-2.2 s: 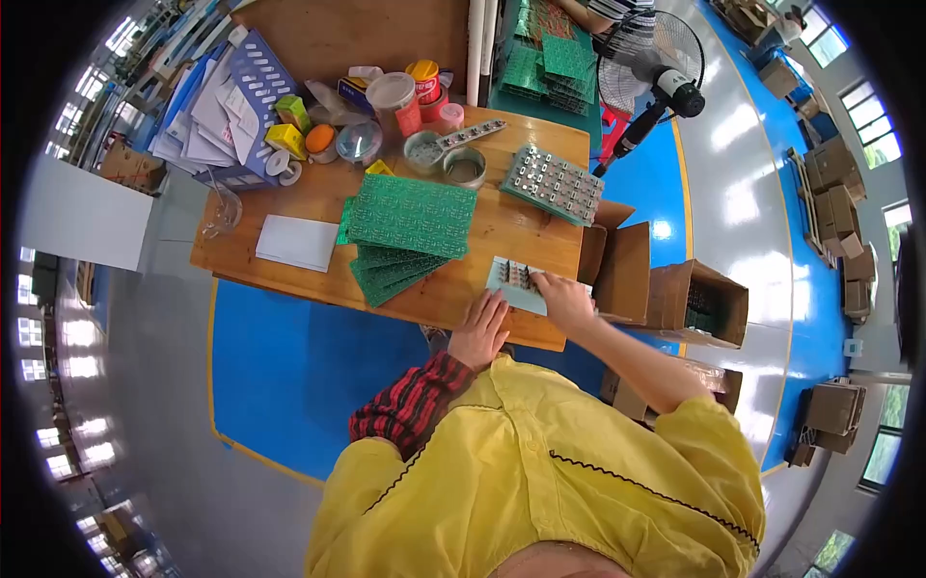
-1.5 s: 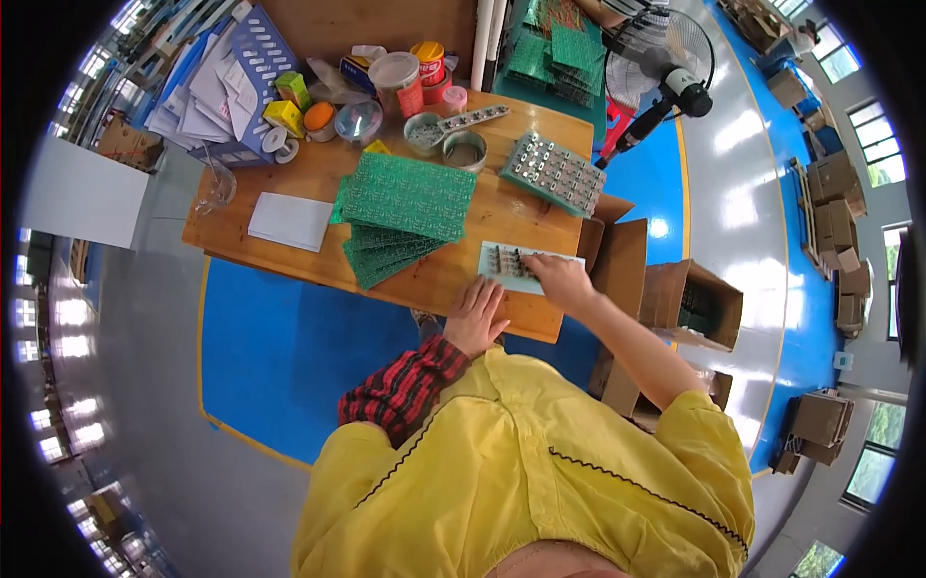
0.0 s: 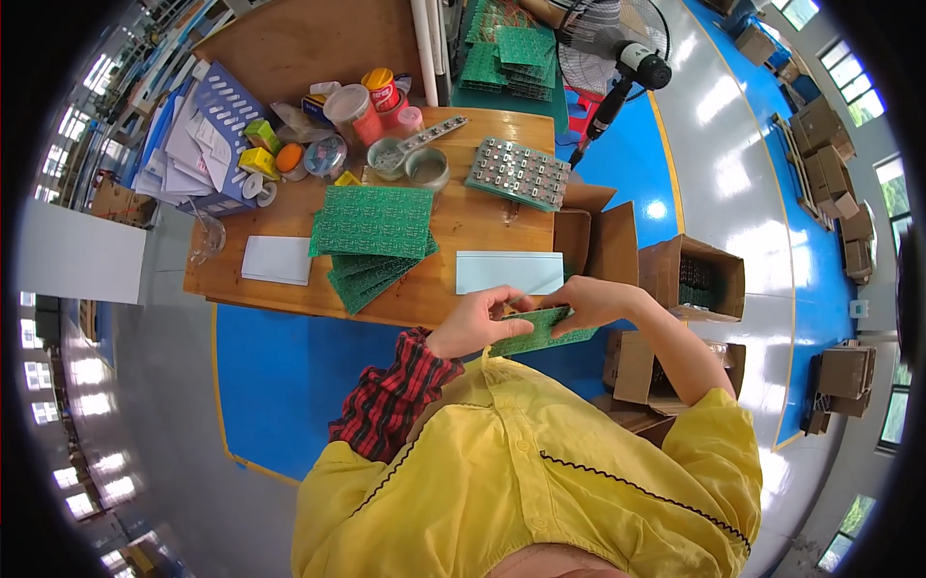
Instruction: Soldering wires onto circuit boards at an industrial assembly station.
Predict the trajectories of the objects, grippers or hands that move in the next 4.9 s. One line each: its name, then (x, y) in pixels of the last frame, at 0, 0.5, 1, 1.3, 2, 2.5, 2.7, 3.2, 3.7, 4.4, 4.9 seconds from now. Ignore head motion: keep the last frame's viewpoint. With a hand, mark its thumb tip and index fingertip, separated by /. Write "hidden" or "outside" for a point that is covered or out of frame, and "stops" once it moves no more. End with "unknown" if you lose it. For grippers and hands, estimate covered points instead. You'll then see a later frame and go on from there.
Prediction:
green circuit board panel: (541, 329) (508, 252) (505, 252) (505, 250) (535, 223) (572, 283) (627, 292) (592, 198) (525, 49) stops
green circuit board panel: (519, 173) (519, 173) (519, 173) (519, 173) (519, 173) (519, 173) (519, 173) (519, 173) (519, 173) (509, 164) (507, 254)
thin green edge strip: hidden (508, 310) (508, 310) (508, 310) (514, 293) (520, 278) (573, 282) hidden hidden hidden hidden
left hand: (525, 325)/(527, 296) (492, 313)/(495, 296) (493, 313)/(497, 297) (492, 314)/(496, 296) (484, 305)/(489, 289) (536, 270)/(534, 274) (570, 266)/(570, 270) (501, 291)/(495, 269) (499, 304)/(496, 278) (497, 297)/(487, 277) (497, 298)/(490, 285)
right hand: (558, 339)/(541, 316) (529, 254)/(531, 248) (520, 257)/(520, 250) (519, 268)/(494, 245) (549, 237)/(531, 215) (591, 264)/(578, 256) (656, 287)/(628, 278) (625, 177)/(606, 173) (530, 97)/(542, 97) (552, 170)/(537, 151) (544, 259)/(525, 242)

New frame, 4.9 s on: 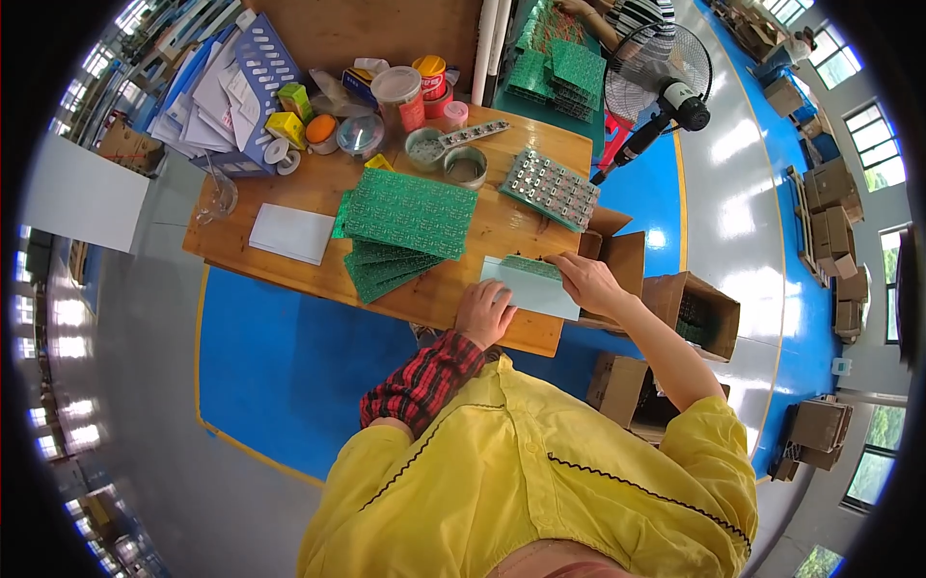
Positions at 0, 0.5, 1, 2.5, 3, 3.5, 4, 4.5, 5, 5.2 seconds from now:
pale blue slotted jig plate: (530, 289) (532, 288) (525, 290) (525, 290) (525, 290) (536, 290) (529, 293) (558, 286) stops
green circuit board panel: (534, 267) (528, 262) (531, 285) (635, 329) (581, 331) (541, 266) (522, 270) (524, 294) (577, 279) (586, 299)
left hand: (513, 307)/(509, 294) (498, 321)/(498, 297) (492, 324)/(494, 301) (613, 282)/(609, 284) (555, 328)/(563, 305) (509, 327)/(506, 295) (505, 333)/(503, 302) (499, 342)/(496, 310) (532, 274)/(532, 265) (554, 285)/(549, 285)
right hand: (566, 277)/(551, 257) (542, 275)/(524, 251) (536, 299)/(527, 272) (662, 334)/(638, 314) (582, 337)/(583, 303) (558, 280)/(565, 269) (538, 286)/(537, 266) (530, 312)/(521, 276) (584, 278)/(572, 268) (604, 289)/(596, 286)

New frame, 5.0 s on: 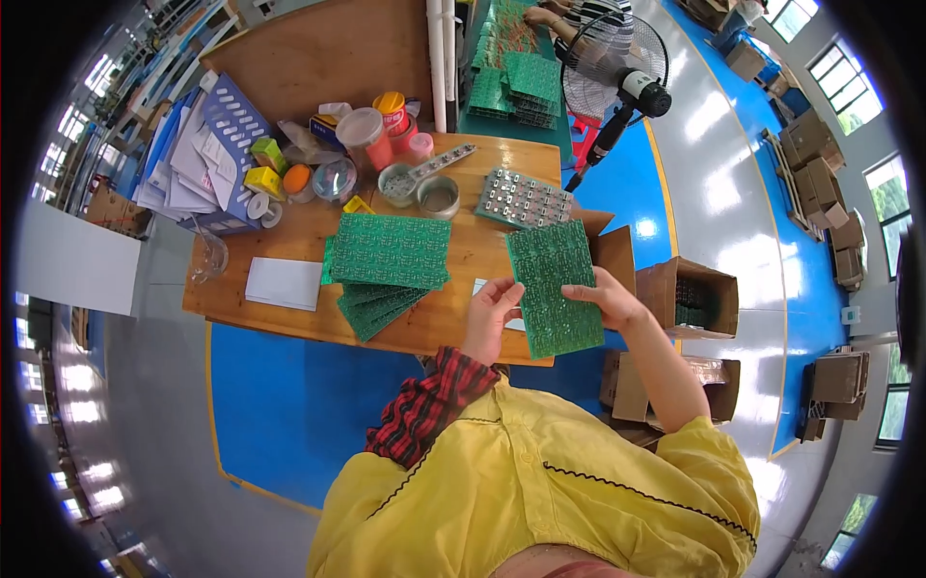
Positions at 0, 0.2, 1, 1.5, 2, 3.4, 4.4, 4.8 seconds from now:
pale blue slotted jig plate: (509, 311) (509, 311) (537, 300) (524, 302) (515, 308) (510, 318) stops
green circuit board panel: (556, 289) (568, 307) (560, 95) (533, 70) stops
green circuit board panel: (525, 199) (525, 199) (525, 199) (521, 201) (529, 254) (524, 303) (550, 278) (602, 302)
left hand: (515, 290)/(515, 282) (538, 297)/(534, 298) (501, 334)/(498, 313) (494, 337)/(492, 320) (494, 333)/(492, 316) (494, 348)/(495, 323) (513, 286)/(509, 280) (535, 270)/(535, 270)
right hand: (565, 287)/(553, 278) (589, 293)/(582, 291) (591, 89)/(583, 100) (517, 230)/(515, 188) (556, 252)/(545, 236) (529, 313)/(513, 290) (559, 280)/(548, 269) (622, 298)/(597, 291)

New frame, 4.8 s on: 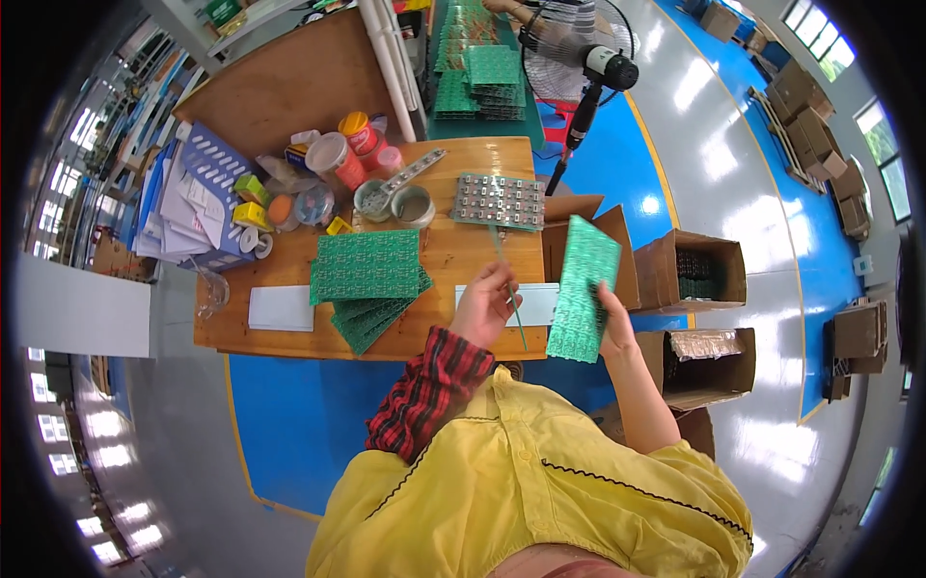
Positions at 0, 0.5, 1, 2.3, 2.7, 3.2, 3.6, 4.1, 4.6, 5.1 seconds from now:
pale blue slotted jig plate: (527, 303) (527, 303) (508, 309) (505, 309) (507, 309) (506, 309) (494, 310) (508, 309) (493, 304) (506, 307)
green circuit board panel: (584, 289) (576, 290) (521, 288) (493, 290) (492, 288) (506, 282) (517, 273) (479, 62) hidden hidden
left hand: (508, 267)/(509, 267) (546, 298)/(551, 281) (493, 321)/(473, 290) (498, 353)/(488, 322) (500, 352)/(488, 321) (494, 346)/(484, 322) (496, 285)/(496, 280) (485, 333)/(478, 318) (479, 331)/(477, 318) (490, 330)/(477, 320)
right hand: (604, 282)/(579, 278) (594, 306)/(579, 308) (544, 301)/(544, 286) (514, 306)/(494, 283) (512, 303)/(496, 285) (517, 295)/(499, 277) (544, 262)/(533, 266) (518, 105)/(520, 108) (518, 326)/(506, 287) (554, 296)/(556, 276)

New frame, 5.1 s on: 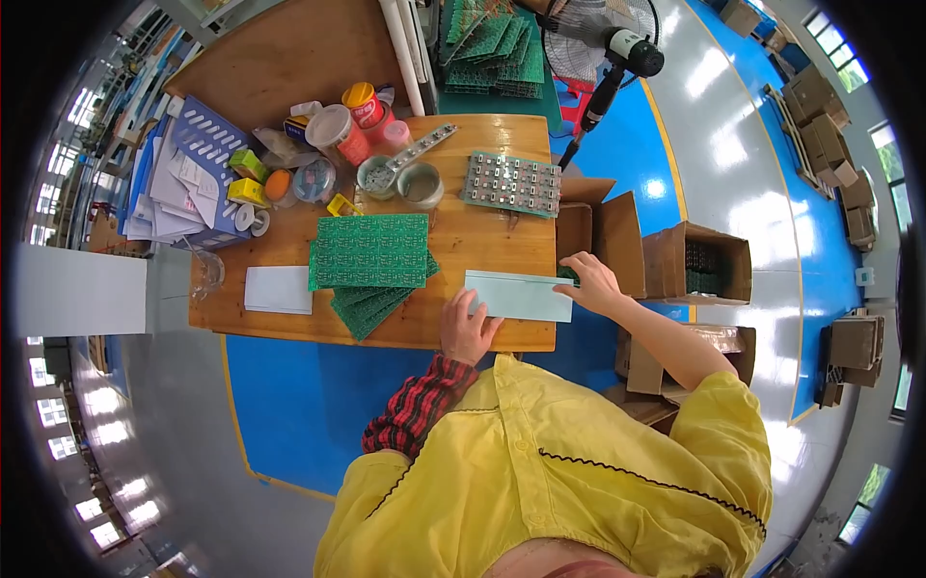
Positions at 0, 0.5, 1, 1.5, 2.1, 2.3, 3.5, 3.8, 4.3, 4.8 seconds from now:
pale blue slotted jig plate: (518, 296) (514, 285) (508, 287) (504, 291) (498, 297) (496, 297) (496, 297) (496, 297) (511, 290) (515, 288)
green circuit board panel: (512, 184) (512, 184) (503, 181) (511, 266) (506, 265) (516, 283) (558, 279) (537, 314) (510, 268) (502, 269)
thin green edge strip: hidden hidden hidden hidden hidden hidden (499, 316) (495, 285) (494, 318) (494, 318)
right hand: (566, 285)/(569, 264) (596, 235)/(600, 204) (530, 174)/(518, 159) (545, 263)/(530, 250) (528, 279)/(501, 257) (526, 296)/(503, 272) (582, 271)/(557, 265) (569, 306)/(564, 271) (534, 268)/(535, 257) (518, 285)/(500, 257)

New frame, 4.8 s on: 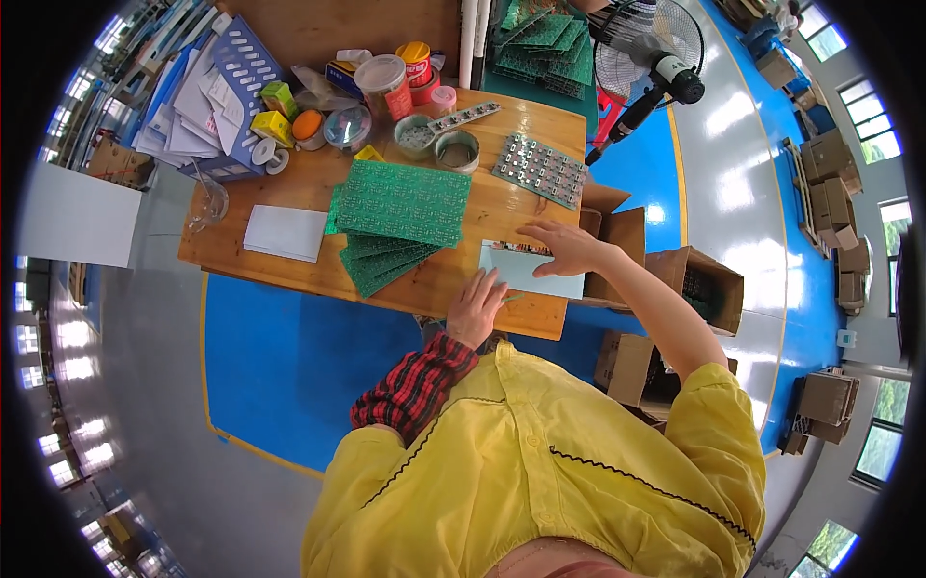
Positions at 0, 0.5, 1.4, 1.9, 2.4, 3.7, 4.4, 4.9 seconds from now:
green circuit board panel: (527, 249) (532, 275) (563, 218) (607, 249) (587, 188) (545, 29) stops
green circuit board panel: (541, 169) (541, 169) (541, 169) (541, 169) (541, 169) (607, 181) (536, 251) (528, 250)
narrow green circuit board piece: hidden hidden hidden (528, 208) (490, 155) stops
thin green edge strip: (515, 296) hidden hidden (521, 266) (526, 232) hidden hidden hidden
left hand: (499, 303)/(501, 284) (500, 307)/(503, 287) (504, 266)/(506, 259) (528, 190)/(523, 202) (526, 196)/(539, 195) (535, 276)/(542, 258) (494, 307)/(499, 286) (494, 306)/(500, 284)
right hand: (536, 268)/(523, 238) (533, 284)/(521, 253) (569, 225)/(558, 210) (614, 232)/(596, 234) (592, 161)/(576, 165) (627, 179)/(622, 153) (559, 255)/(552, 243) (543, 260)/(531, 242)

